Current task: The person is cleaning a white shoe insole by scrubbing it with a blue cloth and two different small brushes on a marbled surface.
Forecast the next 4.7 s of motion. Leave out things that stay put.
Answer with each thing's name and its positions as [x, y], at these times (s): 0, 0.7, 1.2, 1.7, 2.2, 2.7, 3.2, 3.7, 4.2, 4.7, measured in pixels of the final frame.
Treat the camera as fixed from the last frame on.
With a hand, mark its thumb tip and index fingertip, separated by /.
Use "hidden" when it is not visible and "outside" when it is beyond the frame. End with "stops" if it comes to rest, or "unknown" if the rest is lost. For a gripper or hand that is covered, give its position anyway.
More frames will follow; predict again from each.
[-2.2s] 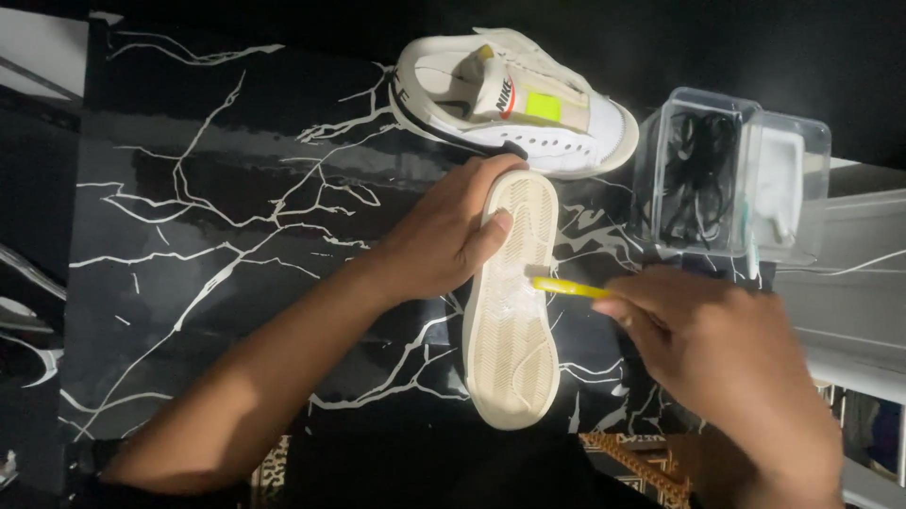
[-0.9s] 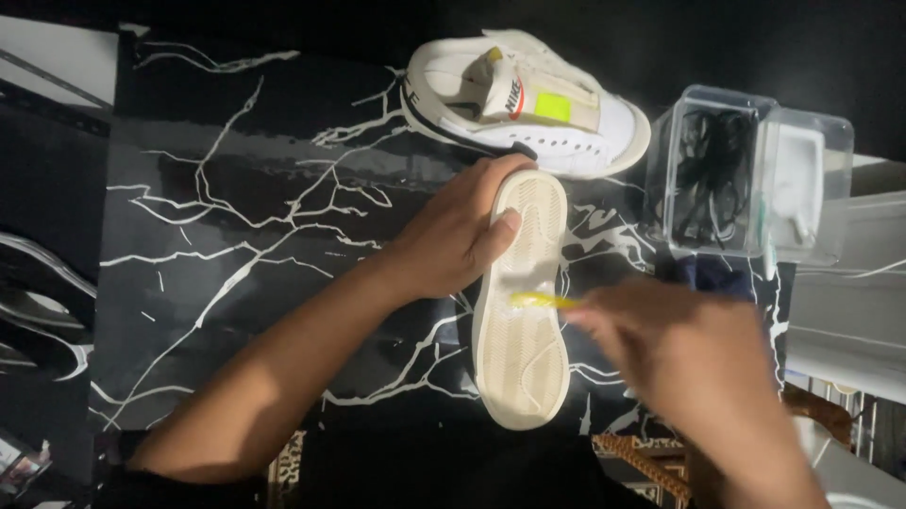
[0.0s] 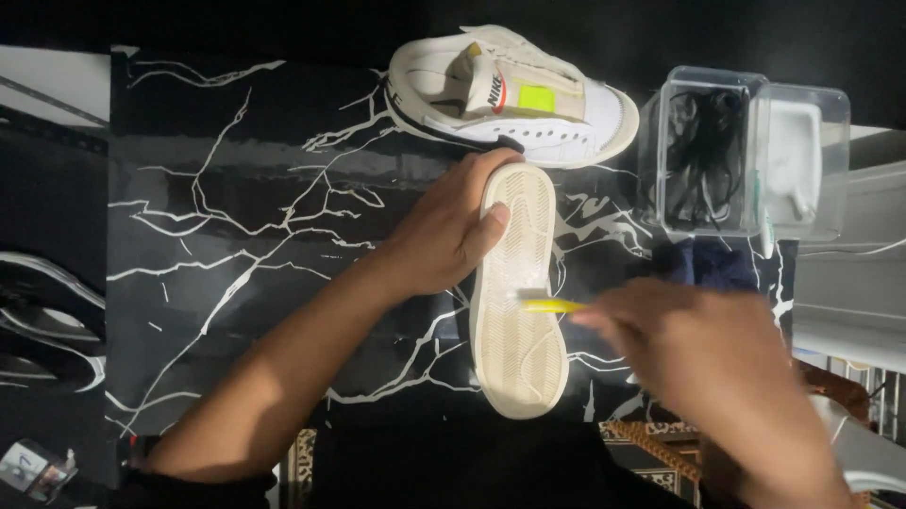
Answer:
yellow toothbrush: [558, 305] [561, 264] [548, 270] [560, 280] [528, 299] [545, 301] [537, 310] [597, 298] [790, 193] [805, 215]
right hand: [578, 329]/[587, 317] [585, 276]/[633, 310] [568, 275]/[583, 285] [583, 297]/[618, 317] [539, 319]/[548, 309] [563, 314]/[585, 327] [556, 322]/[590, 342] [629, 313]/[622, 313] [813, 216]/[807, 211] [819, 264]/[819, 289]

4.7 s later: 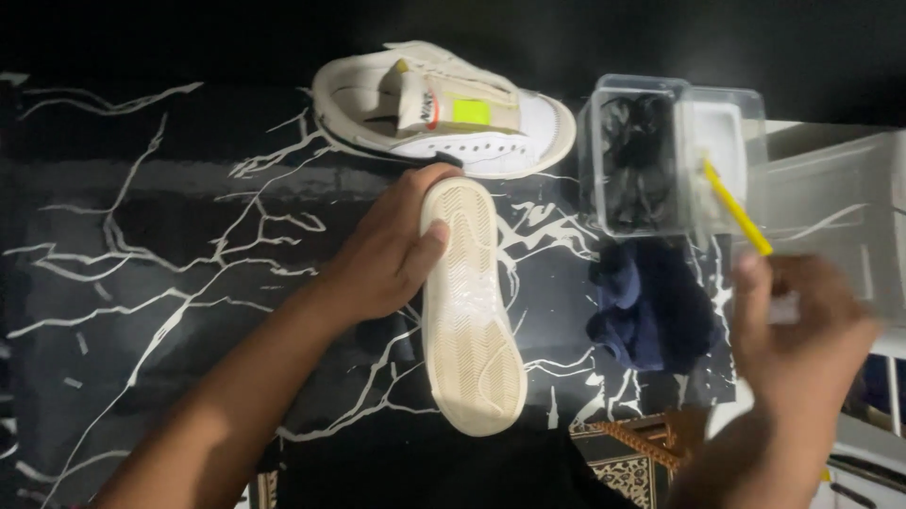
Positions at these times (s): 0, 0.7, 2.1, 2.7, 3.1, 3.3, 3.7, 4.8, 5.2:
dark blue cloth: [651, 305] [470, 283] [482, 274] [479, 287] [522, 305] [470, 303] [486, 293] [524, 288] [502, 296]
right hand: [751, 255]/[754, 278] [469, 308]/[468, 253] [445, 309]/[476, 261] [454, 321]/[458, 274] [510, 337]/[512, 306] [462, 333]/[455, 294] [471, 322]/[457, 282] [505, 309]/[509, 285] [486, 328]/[485, 291]

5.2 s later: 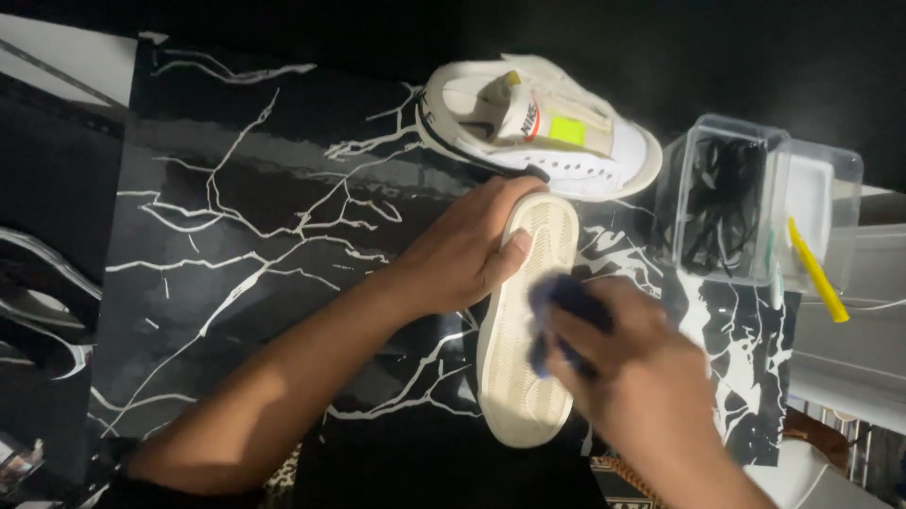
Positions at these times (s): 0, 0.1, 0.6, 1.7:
dark blue cloth: [566, 318] [586, 325] [542, 341] [576, 328]
right hand: [545, 347]/[551, 310] [570, 344]/[568, 319] [526, 374]/[522, 337] [560, 338]/[565, 324]

